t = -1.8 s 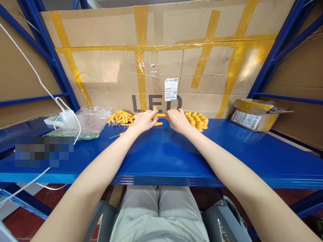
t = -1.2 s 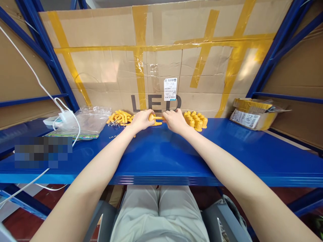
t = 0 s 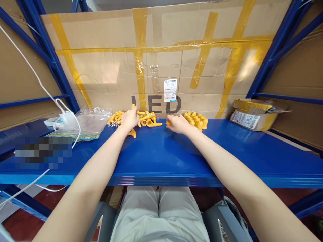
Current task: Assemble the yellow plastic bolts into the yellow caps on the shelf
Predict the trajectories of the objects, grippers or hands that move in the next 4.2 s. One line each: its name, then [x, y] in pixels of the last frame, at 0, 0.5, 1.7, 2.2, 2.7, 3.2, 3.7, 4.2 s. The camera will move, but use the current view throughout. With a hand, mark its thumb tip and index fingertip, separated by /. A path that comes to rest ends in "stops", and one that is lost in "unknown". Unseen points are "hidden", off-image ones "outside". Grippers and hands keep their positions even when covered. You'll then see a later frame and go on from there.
yellow plastic T-handle bolt: [133, 110] [117, 110] [121, 112] hidden hidden hidden hidden hidden
yellow plastic cap: [168, 123] [178, 116] [182, 122] hidden hidden hidden hidden hidden
yellow plastic T-handle bolt: [131, 133] [131, 133] [131, 133] [131, 133] [131, 133] [131, 133] [130, 131] [133, 125]
left hand: [136, 115]/[137, 111] [124, 119]/[122, 110] [127, 118]/[125, 114] [133, 117]/[136, 116] [138, 121]/[140, 117] [137, 119]/[132, 114] [136, 135]/[132, 115] [139, 129]/[136, 116]
right hand: [167, 126]/[168, 124] [176, 118]/[177, 117] [184, 121]/[183, 119] [184, 121]/[183, 118] [184, 122]/[181, 120] [180, 122]/[178, 120] stops

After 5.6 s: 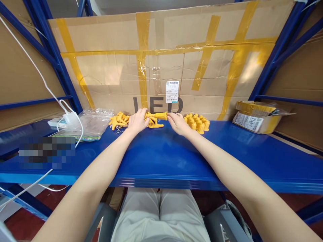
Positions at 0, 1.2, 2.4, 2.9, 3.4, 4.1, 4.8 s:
yellow plastic T-handle bolt: [150, 116] [151, 117] [137, 111] [126, 111] [126, 114] hidden hidden
yellow plastic cap: [163, 116] [163, 119] [169, 121] [181, 116] [184, 116] [186, 120] [184, 121]
left hand: [147, 117]/[147, 110] [148, 120]/[147, 116] [134, 113]/[135, 111] [126, 120]/[130, 113] [129, 119]/[130, 116] [131, 120]/[131, 115] [141, 122]/[143, 118]
right hand: [167, 116]/[164, 118] [164, 123]/[162, 118] [168, 123]/[167, 122] [179, 116]/[178, 114] [182, 117]/[183, 115] [183, 123]/[185, 122] [186, 123]/[186, 119]

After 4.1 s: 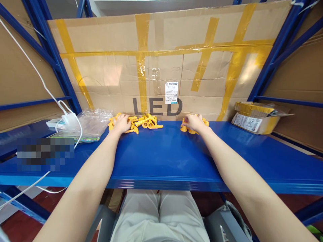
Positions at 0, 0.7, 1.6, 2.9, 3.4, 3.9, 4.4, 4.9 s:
yellow plastic T-handle bolt: hidden hidden [149, 115] [154, 114] [154, 116] [154, 120] [153, 122] [153, 123]
left hand: [130, 120]/[131, 116] [141, 123]/[143, 119] [148, 119]/[148, 120] [153, 127]/[160, 117] [152, 120]/[155, 114] [152, 124]/[154, 118] [154, 125]/[153, 120] [153, 128]/[152, 124]
right hand: [183, 124]/[185, 123] [185, 124]/[185, 120] [182, 121]/[181, 119] [167, 117]/[166, 119] [162, 122]/[162, 122] [165, 124]/[163, 123] [166, 121]/[165, 122] [167, 121]/[163, 122]

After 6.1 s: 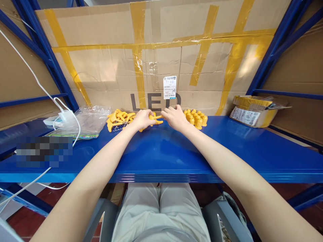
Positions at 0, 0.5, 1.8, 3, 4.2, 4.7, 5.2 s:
yellow plastic T-handle bolt: [153, 118] [153, 118] [154, 119] [152, 116] [121, 99] [124, 112] [124, 111]
yellow plastic cap: [165, 116] [165, 118] [167, 117] [165, 118] [169, 114] [173, 114] [180, 118]
left hand: [155, 122]/[153, 117] [154, 122]/[153, 116] [156, 122]/[153, 119] [150, 119]/[151, 116] [128, 108]/[126, 98] [128, 119]/[127, 115] [128, 120]/[125, 115]
right hand: [166, 115]/[163, 117] [165, 119]/[162, 118] [166, 117]/[164, 115] [163, 119]/[162, 118] [170, 115]/[168, 113] [172, 115]/[172, 113] [180, 118]/[180, 116]

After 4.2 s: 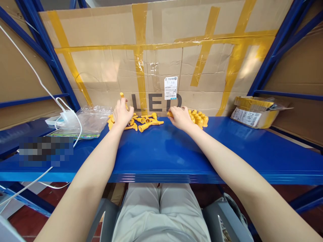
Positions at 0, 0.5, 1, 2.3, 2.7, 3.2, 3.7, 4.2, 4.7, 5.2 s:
yellow plastic T-handle bolt: [122, 99] [125, 112] [124, 111] hidden hidden hidden hidden hidden hidden hidden
yellow plastic cap: [170, 114] [174, 114] [181, 118] hidden hidden hidden hidden hidden hidden hidden
yellow plastic T-handle bolt: [148, 124] [148, 124] [148, 124] [149, 123] [162, 111] [164, 109] [158, 112] [155, 113] [156, 117] [153, 117]
yellow plastic cap: [142, 128] [142, 128] [142, 128] hidden [154, 117] [165, 125] [166, 117] [167, 116] [169, 116] [167, 118]
left hand: [129, 108]/[127, 99] [129, 119]/[128, 116] [129, 120]/[126, 115] [152, 127]/[149, 122] [157, 118]/[158, 110] [159, 117]/[162, 101] [157, 118]/[161, 109] [155, 117]/[157, 112] [156, 121]/[156, 117] [153, 120]/[154, 116]
right hand: [170, 116]/[169, 114] [173, 115]/[173, 113] [181, 118]/[181, 117] [179, 118]/[178, 116] [159, 118]/[159, 125] [163, 115]/[163, 118] [165, 117]/[165, 118] [166, 117]/[164, 116] [168, 118]/[166, 115] [166, 120]/[164, 118]

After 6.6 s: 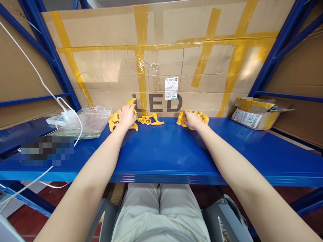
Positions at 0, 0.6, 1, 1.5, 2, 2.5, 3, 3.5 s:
yellow plastic T-handle bolt: [131, 104] [126, 111] [125, 112] hidden hidden hidden hidden hidden
yellow plastic bolt with cap: [147, 121] [147, 121] [147, 121] [147, 121] [150, 121] [152, 121] [152, 111] [164, 116]
yellow plastic bolt with cap: [156, 121] [156, 121] [156, 121] [156, 121] [156, 121] [160, 123] [161, 123] [162, 126]
left hand: [133, 113]/[135, 105] [132, 118]/[132, 115] [133, 119]/[133, 114] [136, 119]/[135, 113] [150, 125]/[154, 124] [153, 122]/[157, 123] [151, 115]/[153, 110] [162, 119]/[167, 114]
right hand: [185, 122]/[184, 117] [184, 118]/[183, 117] [183, 117]/[182, 117] [182, 117]/[182, 117] [173, 121]/[173, 121] [164, 127]/[160, 121] [164, 129]/[159, 124] [161, 121]/[160, 114]

